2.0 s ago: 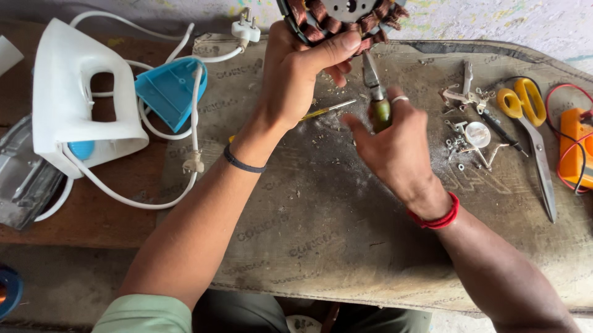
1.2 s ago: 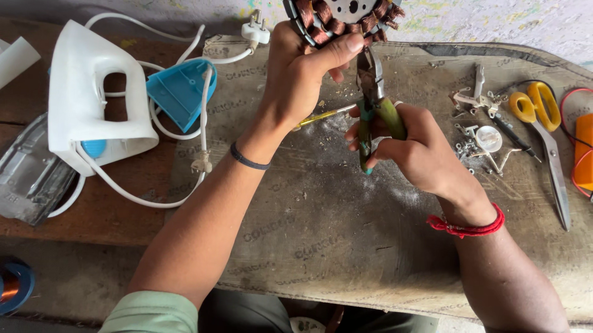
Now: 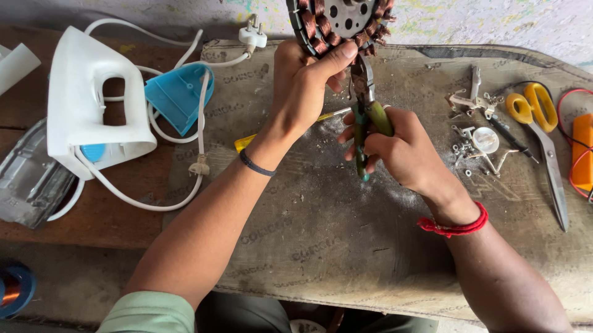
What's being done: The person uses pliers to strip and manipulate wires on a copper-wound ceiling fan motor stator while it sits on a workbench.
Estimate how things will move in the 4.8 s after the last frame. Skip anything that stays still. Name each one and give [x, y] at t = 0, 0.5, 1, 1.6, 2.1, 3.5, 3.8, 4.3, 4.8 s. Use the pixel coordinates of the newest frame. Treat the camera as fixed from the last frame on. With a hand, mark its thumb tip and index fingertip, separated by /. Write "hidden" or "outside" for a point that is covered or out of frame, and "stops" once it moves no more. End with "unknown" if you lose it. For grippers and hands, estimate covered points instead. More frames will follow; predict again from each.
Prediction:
copper-wound fan motor stator: [341, 19] [339, 19] [327, 18] [333, 22] [336, 23] [343, 21] [336, 20] [328, 20] [333, 22]
left hand: [349, 44]/[348, 61] [349, 44]/[348, 64] [342, 36]/[346, 49] [348, 42]/[350, 51] [349, 46]/[351, 60] [358, 46]/[350, 56] [351, 40]/[344, 51] [346, 36]/[347, 47] [350, 41]/[342, 54]
right hand: [373, 143]/[350, 125] [372, 143]/[350, 126] [369, 145]/[348, 129] [372, 142]/[351, 125] [371, 144]/[352, 132] [328, 136]/[357, 143] [345, 136]/[357, 119] [382, 143]/[354, 115] [380, 148]/[357, 123]

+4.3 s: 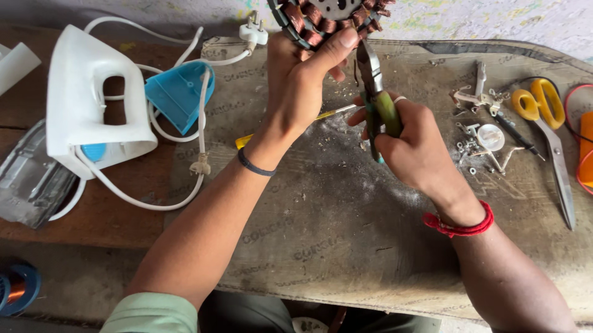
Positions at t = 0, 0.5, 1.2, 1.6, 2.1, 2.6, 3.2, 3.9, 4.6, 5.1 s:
copper-wound fan motor stator: [330, 15] [335, 16] [342, 18] [341, 16] [335, 16] [347, 21] [343, 19] [346, 18] [330, 16] [339, 19]
green-handled cutting pliers: [376, 96] [374, 98] [373, 108] [383, 99] [373, 100] [378, 105] [374, 105] [369, 107] [368, 106] [372, 104]
left hand: [349, 31]/[350, 42] [353, 36]/[345, 50] [352, 40]/[354, 49] [353, 40]/[356, 40] [350, 39]/[351, 44] [361, 46]/[347, 66] [356, 45]/[356, 58] [355, 44]/[354, 58] [346, 35]/[350, 42] [352, 43]/[353, 56]
right hand: [386, 141]/[357, 113] [384, 146]/[360, 121] [332, 147]/[358, 148] [372, 117]/[378, 108] [380, 142]/[354, 116] [381, 143]/[363, 130] [377, 147]/[356, 131] [356, 141]/[344, 130] [371, 143]/[352, 126] [375, 141]/[357, 128]

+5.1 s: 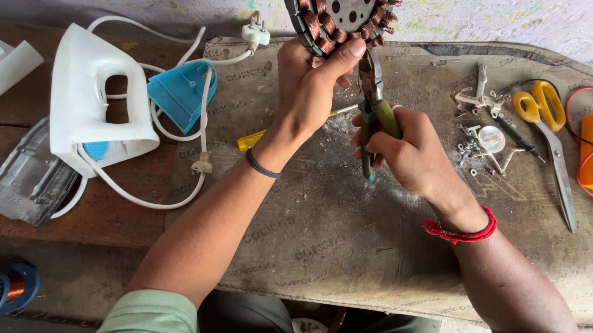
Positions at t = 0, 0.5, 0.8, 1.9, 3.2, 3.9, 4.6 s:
right hand: [377, 141]/[359, 128] [364, 134]/[360, 135] [339, 145]/[360, 148] [381, 142]/[359, 124] [368, 143]/[354, 119] [373, 143]/[354, 127] [366, 137]/[358, 137]

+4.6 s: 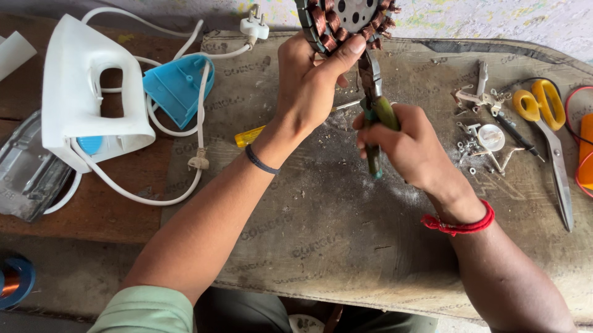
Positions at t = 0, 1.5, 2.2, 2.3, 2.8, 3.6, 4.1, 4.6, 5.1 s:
copper-wound fan motor stator: [347, 19] [355, 26] [353, 16] [354, 14] [362, 48] stops
green-handled cutting pliers: [375, 102] [376, 104] [384, 101] [383, 102] [368, 135] [362, 129] [359, 131] [360, 130] [367, 129]
left hand: [356, 41]/[353, 54] [362, 45]/[358, 55] [362, 49]/[361, 59] [360, 49]/[354, 59] [352, 65]/[323, 97] outside outside [260, 0]/outside [317, 13]/outside
right hand: [368, 134]/[359, 134] [345, 136]/[367, 145] [380, 120]/[397, 104] [381, 127]/[394, 112] [361, 153]/[348, 151] [357, 149]/[339, 145] [353, 150]/[338, 149] [351, 152]/[337, 148] [349, 152]/[349, 157]

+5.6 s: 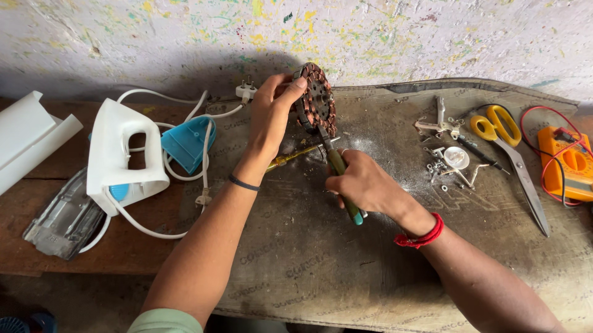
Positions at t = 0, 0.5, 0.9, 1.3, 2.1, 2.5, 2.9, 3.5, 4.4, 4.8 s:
copper-wound fan motor stator: [316, 100] [279, 99] [273, 101] [269, 98] [268, 101] [271, 103] [272, 102] [274, 102] [265, 96] [265, 94]
green-handled cutting pliers: [334, 156] [323, 158] [319, 163] [320, 161] [318, 168] [319, 167] [316, 168] [317, 167] [311, 155] [306, 162]
left hand: [301, 83]/[298, 76] [268, 86]/[266, 62] [263, 85]/[262, 63] [259, 82]/[257, 62] [257, 81]/[257, 62] [262, 85]/[263, 64] [264, 86]/[266, 63] [265, 86]/[267, 62] [253, 82]/[254, 63] [248, 80]/[249, 59]
right hand: [332, 184]/[337, 182] [332, 175]/[334, 162] [327, 182]/[320, 185] [332, 177]/[316, 174] [329, 181]/[313, 183] [331, 181]/[315, 182] [329, 187]/[305, 176] [338, 187]/[310, 175] [335, 174]/[296, 161] [331, 182]/[289, 167]

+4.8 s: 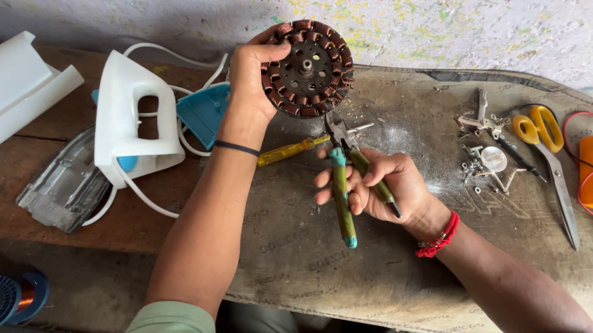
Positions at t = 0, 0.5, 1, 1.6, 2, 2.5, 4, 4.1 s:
copper-wound fan motor stator: [308, 68] [312, 69] [320, 75] [331, 84] [327, 76] [324, 77] [335, 72] [340, 70]
green-handled cutting pliers: [344, 152] [343, 148] [341, 150] [349, 159] [343, 160] [342, 158] [364, 143] [367, 140]
left hand: [284, 49]/[286, 25] [289, 49]/[290, 23] [306, 62]/[305, 30] [319, 70]/[320, 37] [308, 62]/[310, 30] [305, 61]/[306, 31] [323, 53]/[314, 27] [328, 54]/[314, 39]
right hand: [372, 178]/[322, 155] [369, 172]/[320, 150] [337, 163]/[321, 150] [348, 178]/[331, 156] [348, 187]/[323, 154] [358, 193]/[320, 153] [375, 171]/[350, 143] [377, 167]/[351, 140]

